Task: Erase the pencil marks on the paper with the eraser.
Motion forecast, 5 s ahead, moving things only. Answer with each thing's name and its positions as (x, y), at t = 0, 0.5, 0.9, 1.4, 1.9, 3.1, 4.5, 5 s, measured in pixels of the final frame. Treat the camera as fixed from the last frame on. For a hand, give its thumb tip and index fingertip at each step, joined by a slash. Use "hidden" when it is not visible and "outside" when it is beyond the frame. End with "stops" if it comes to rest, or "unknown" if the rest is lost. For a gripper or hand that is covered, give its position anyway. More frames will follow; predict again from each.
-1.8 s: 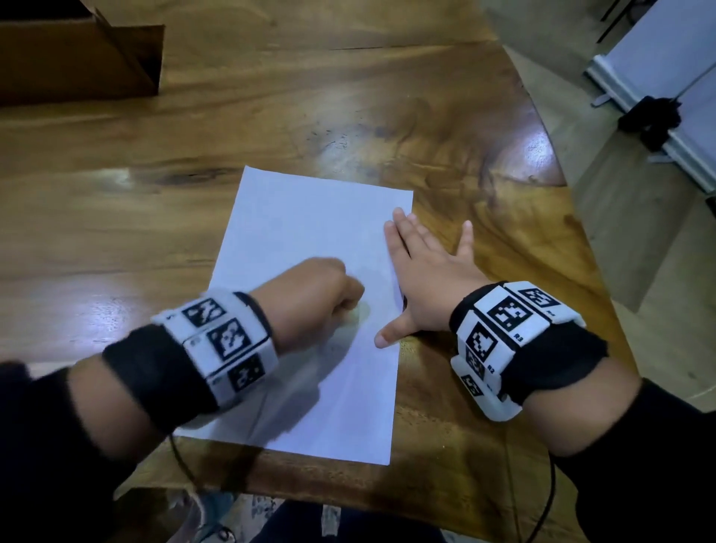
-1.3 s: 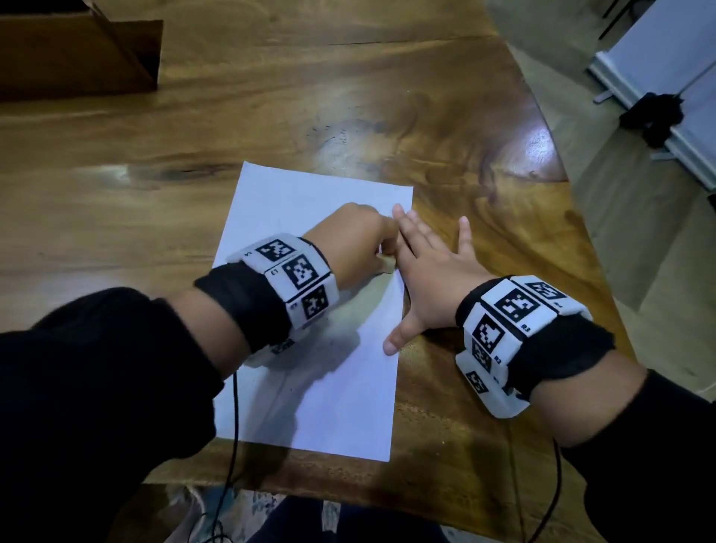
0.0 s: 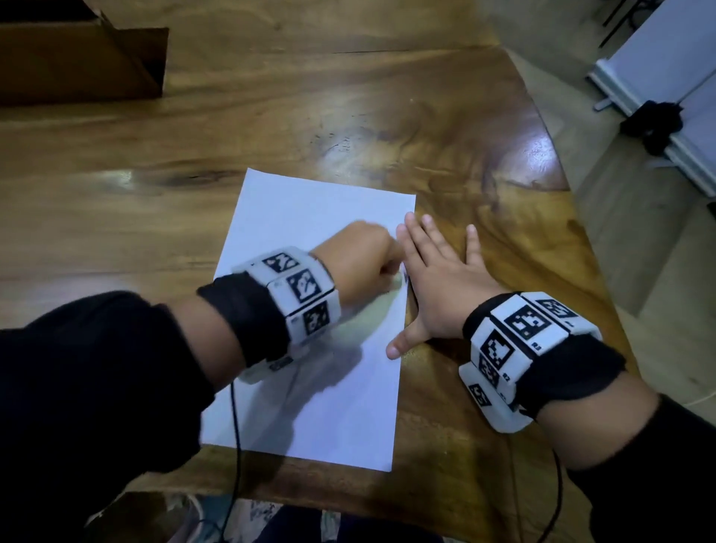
white eraser: (395, 281) (356, 352) (351, 349) hidden hidden (359, 340) (367, 343) (357, 364)
left hand: (393, 275)/(388, 277) (352, 344)/(341, 350) (359, 341)/(356, 333) (361, 372)/(342, 383) (367, 391)/(363, 389) (365, 336)/(362, 335) (372, 339)/(360, 344) (383, 369)/(365, 375)
right hand: (380, 360)/(403, 224) (378, 360)/(403, 224) (378, 358)/(375, 233) (384, 376)/(379, 236) (383, 377)/(380, 237) (375, 379)/(381, 240) (381, 391)/(379, 240) (381, 390)/(379, 240)

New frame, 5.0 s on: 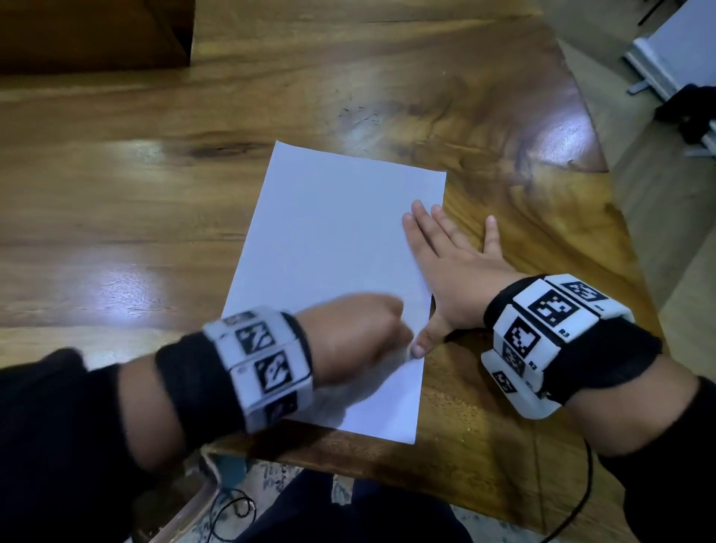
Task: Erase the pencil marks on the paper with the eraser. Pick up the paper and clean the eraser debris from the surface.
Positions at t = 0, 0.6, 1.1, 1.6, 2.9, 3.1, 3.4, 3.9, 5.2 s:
white eraser: (385, 339) (372, 364) (355, 371) (348, 351) (216, 200) stops
white sheet of paper: (338, 289) (338, 289) (338, 289) (338, 289) (328, 300) (329, 300) (333, 301) (360, 289) outside
left hand: (412, 345)/(392, 350) (365, 357)/(368, 365) (344, 355)/(353, 368) (355, 343)/(353, 338) (273, 289)/(277, 235) (275, 285)/(276, 232) (281, 284)/(280, 232) (267, 273)/(281, 244) outside
right hand: (407, 366)/(409, 218) (408, 367)/(409, 217) (408, 366)/(410, 217) (410, 364)/(409, 216) (405, 232)/(437, 178) (402, 229)/(430, 191) (424, 221)/(431, 196) (460, 216)/(455, 202) (74, 474)/(38, 480)

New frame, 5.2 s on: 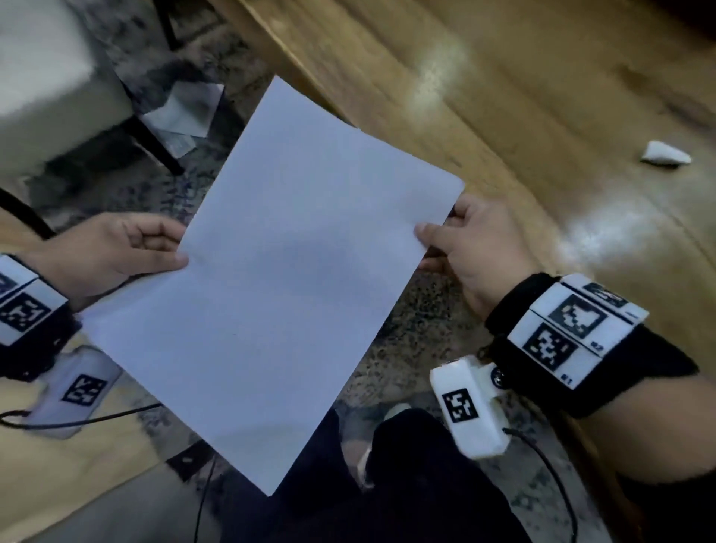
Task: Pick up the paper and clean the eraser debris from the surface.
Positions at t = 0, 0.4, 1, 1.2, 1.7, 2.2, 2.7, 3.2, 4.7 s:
white sheet of paper: (285, 274) (216, 289) (238, 333) (243, 333) (242, 327) (241, 316) (240, 310) (247, 307) (238, 299)
left hand: (174, 279)/(198, 254) (144, 299)/(147, 292) (184, 340)/(188, 336) (191, 339)/(195, 337) (192, 341)/(197, 337) (191, 334)/(194, 333) (195, 327)/(200, 321) (200, 314)/(206, 311) (195, 311)/(206, 303)
right hand: (414, 226)/(411, 207) (310, 240)/(297, 233) (296, 293)/(299, 270) (297, 300)/(300, 276) (221, 353)/(219, 326) (261, 334)/(257, 313) (257, 318)/(254, 298) (242, 311)/(238, 290) (269, 321)/(266, 303)

